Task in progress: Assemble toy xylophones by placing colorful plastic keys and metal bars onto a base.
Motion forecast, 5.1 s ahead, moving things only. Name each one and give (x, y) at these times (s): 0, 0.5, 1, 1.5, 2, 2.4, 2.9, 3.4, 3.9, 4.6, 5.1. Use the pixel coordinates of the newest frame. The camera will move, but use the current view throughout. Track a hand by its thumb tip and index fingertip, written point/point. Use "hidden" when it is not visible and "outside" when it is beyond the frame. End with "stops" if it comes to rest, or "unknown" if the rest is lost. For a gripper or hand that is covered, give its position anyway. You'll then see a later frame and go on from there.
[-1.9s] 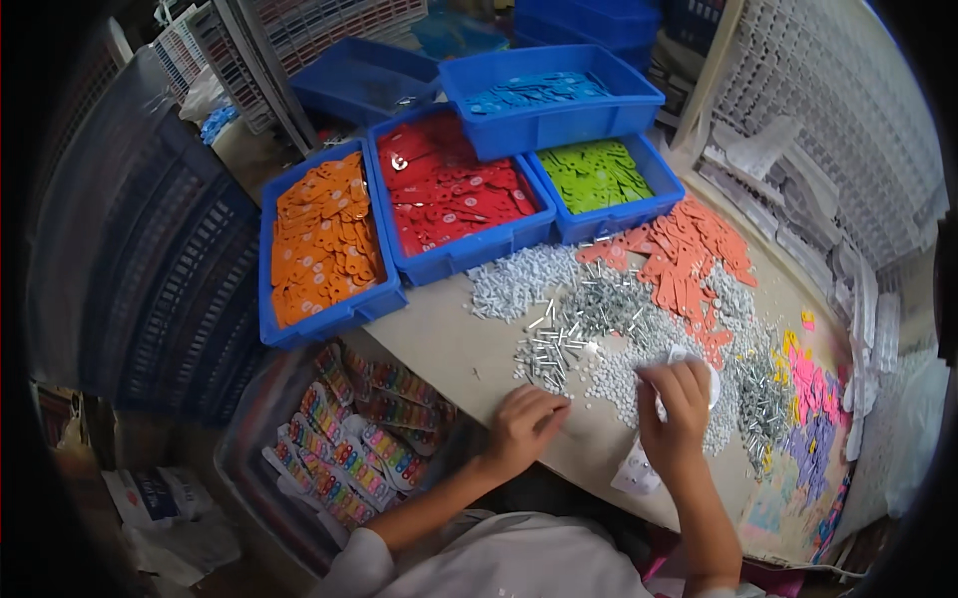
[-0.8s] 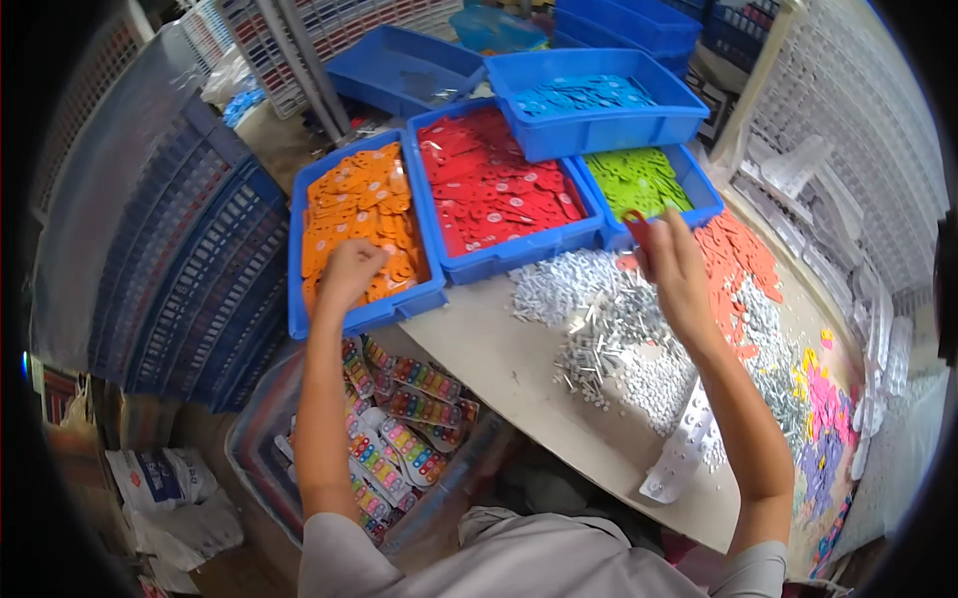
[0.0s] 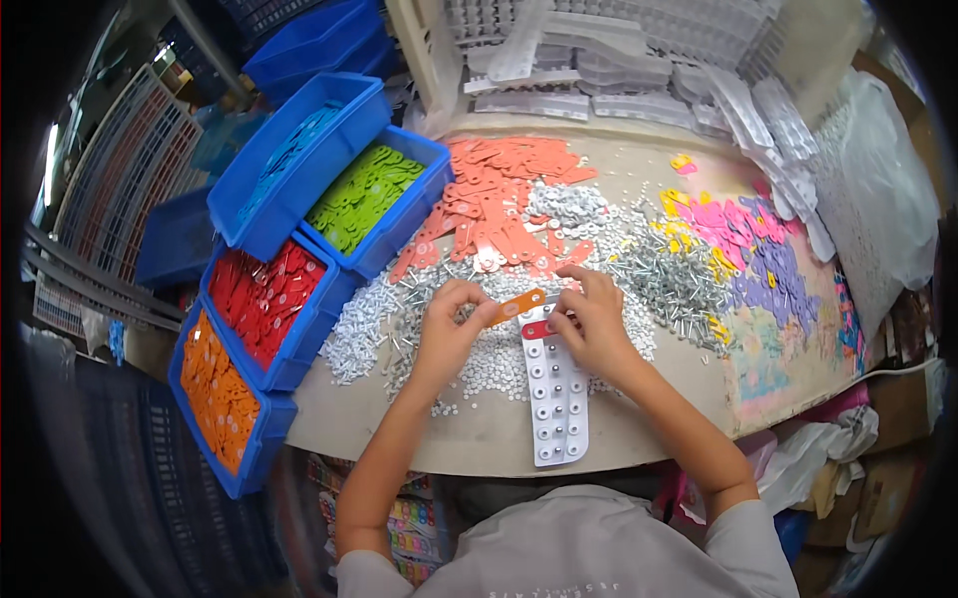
orange xylophone key: (516, 306) (554, 307) stops
blue xylophone key: hidden hidden hidden hidden hidden hidden (274, 202) (392, 348) (517, 372) (551, 367) (501, 371)
green xylophone key: hidden hidden hidden hidden hidden hidden hidden hidden (559, 372) (591, 394) (622, 370)
left hand: (490, 308)/(485, 311) (536, 305)/(524, 299) (328, 147)/(308, 129) (307, 182)/(302, 164) (295, 165)/(293, 155) (276, 142)/(277, 147) (259, 207)/(283, 196) (402, 364)/(404, 353) (517, 379)/(528, 364) (543, 369)/(555, 359) (505, 375)/(504, 371)
right hand: (554, 323)/(563, 320) (552, 322)/(576, 279) (562, 319)/(580, 281) (431, 221)/(422, 189) (409, 216)/(407, 203) (400, 220)/(396, 207) (398, 225)/(395, 217) (383, 191)/(379, 167) (587, 405)/(601, 354) (608, 385)/(599, 374) (637, 372)/(632, 365)

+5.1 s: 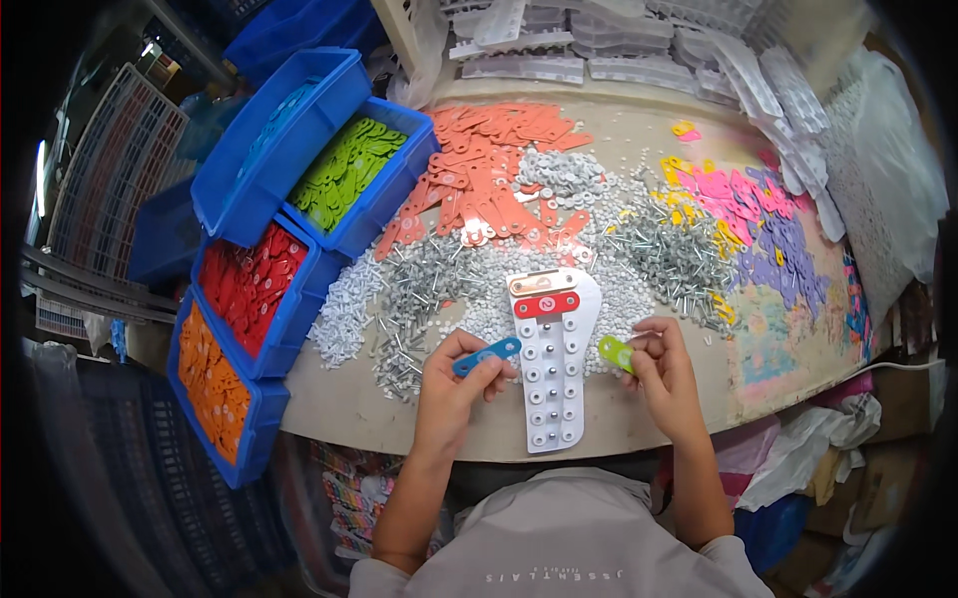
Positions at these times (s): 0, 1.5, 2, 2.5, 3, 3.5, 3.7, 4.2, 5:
blue xylophone key: (488, 356) (548, 326) stops
green xylophone key: (618, 354) (535, 353) (549, 350) stops
salmon xylophone key: hidden hidden hidden hidden (482, 253) (554, 376) (544, 380) (497, 356) (515, 372)
yellow xylophone key: hidden hidden hidden hidden (721, 308) (717, 297) (723, 296) (739, 306) (636, 378)
left hand: (494, 359)/(493, 353) (500, 328)/(482, 309) (463, 256)/(450, 240) (458, 230)/(447, 228) (449, 258)/(454, 269) (523, 376)/(530, 384) (514, 372)/(521, 380) (457, 359)/(463, 356) (515, 386)/(520, 375)
right hand: (636, 354)/(630, 346) (551, 351)/(560, 342) (569, 341)/(585, 332) (720, 284)/(725, 279) (729, 322)/(734, 314) (727, 314)/(736, 306) (738, 310)/(743, 304) (756, 298)/(754, 306) (638, 377)/(641, 345)

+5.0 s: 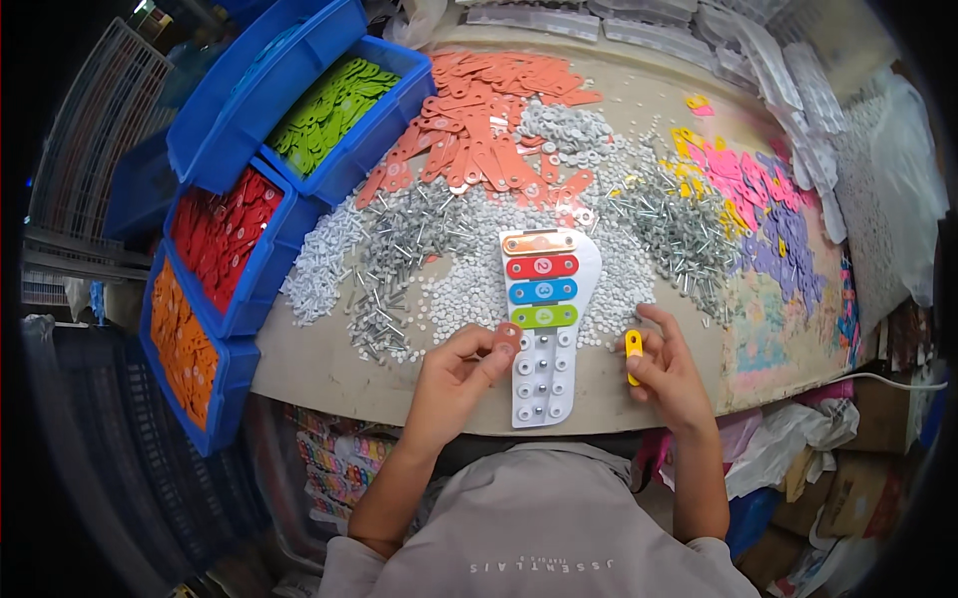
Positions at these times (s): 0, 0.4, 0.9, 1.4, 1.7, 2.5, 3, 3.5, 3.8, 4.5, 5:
salmon xylophone key: (507, 339) (543, 356) (547, 339) stops
yellow xylophone key: (633, 354) (625, 344) (557, 369) (548, 364) stops
purple xylophone key: hidden hidden hidden hidden hidden hidden hidden hidden hidden (737, 278) (539, 423)
left hand: (504, 353)/(510, 341) (529, 355)/(523, 352) (535, 335)/(521, 326) (523, 366)/(498, 329) (490, 366)/(467, 338) (466, 358)/(463, 345) (514, 387)/(492, 351) (493, 387)/(471, 351) (483, 375)/(470, 352) (477, 381)/(469, 362) (544, 439)/(529, 435)
right hand: (633, 353)/(637, 319) (627, 361)/(623, 355) (585, 373)/(586, 367) (564, 363)/(580, 356) (642, 326)/(647, 325) (753, 218)/(760, 224) (558, 391)/(557, 382) (652, 329)/(659, 327) (760, 264)/(766, 262) (742, 289)/(735, 286) (558, 439)/(561, 423)

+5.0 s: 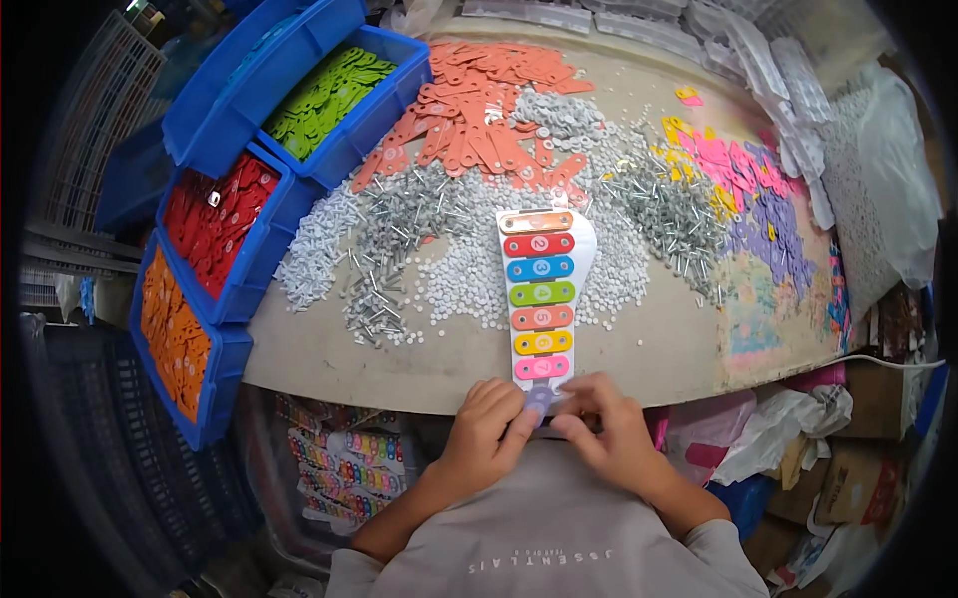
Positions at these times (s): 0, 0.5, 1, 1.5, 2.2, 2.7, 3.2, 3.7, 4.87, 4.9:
left hand: (544, 420)/(529, 416) (522, 390)/(501, 378) (529, 389)/(510, 379) (315, 297)/(306, 292) (346, 305)/(346, 294) (461, 341)/(456, 340) (455, 334)/(452, 335) (487, 251)/(494, 253) (531, 217)/(512, 226) (532, 218)/(512, 227)
right hand: (558, 419)/(561, 402) (558, 391)/(568, 390) (567, 386)/(593, 385) (585, 365)/(588, 376) (745, 275)/(748, 268) (738, 224)/(739, 220) (723, 244)/(729, 246) (652, 235)/(656, 230) (568, 222)/(593, 234) (567, 223)/(593, 235)

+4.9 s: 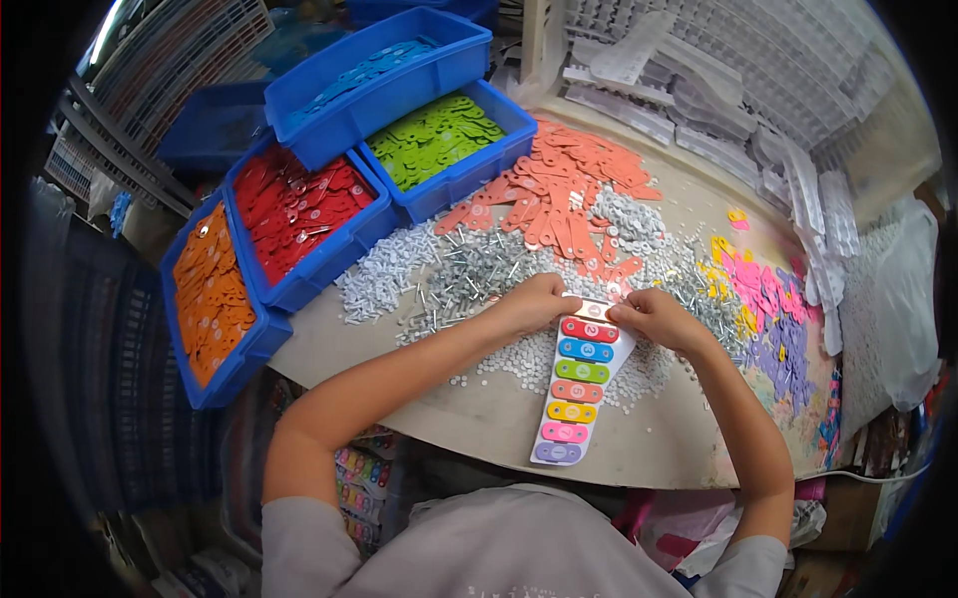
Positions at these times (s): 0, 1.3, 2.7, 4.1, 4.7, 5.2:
left hand: (583, 302)/(564, 305) (416, 263)/(418, 256) (509, 306)/(515, 304) (579, 324)/(560, 315) (402, 286)/(398, 285) (396, 291)/(391, 287)
right hand: (611, 314)/(628, 329) (739, 344)/(744, 344) (612, 337)/(610, 336) (608, 332)/(614, 329) (701, 358)/(706, 357) (745, 354)/(748, 351)

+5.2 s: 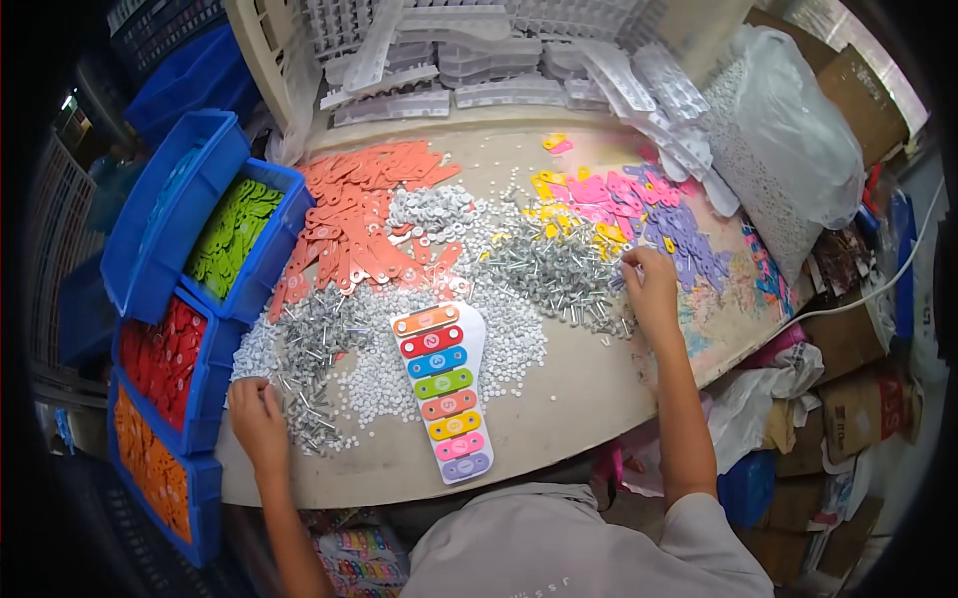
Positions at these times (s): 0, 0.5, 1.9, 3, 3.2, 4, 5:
left hand: (269, 389)/(264, 388) (362, 410)/(362, 402) (426, 354)/(409, 335) (270, 385)/(264, 377) (267, 390)/(262, 383) (336, 418)/(330, 413) (383, 407)/(387, 401)
right hand: (627, 267)/(629, 263) (623, 255)/(626, 254) (467, 347)/(482, 307) (541, 333)/(544, 331) (599, 283)/(602, 277) (606, 270)/(608, 263) (593, 299)/(596, 292)

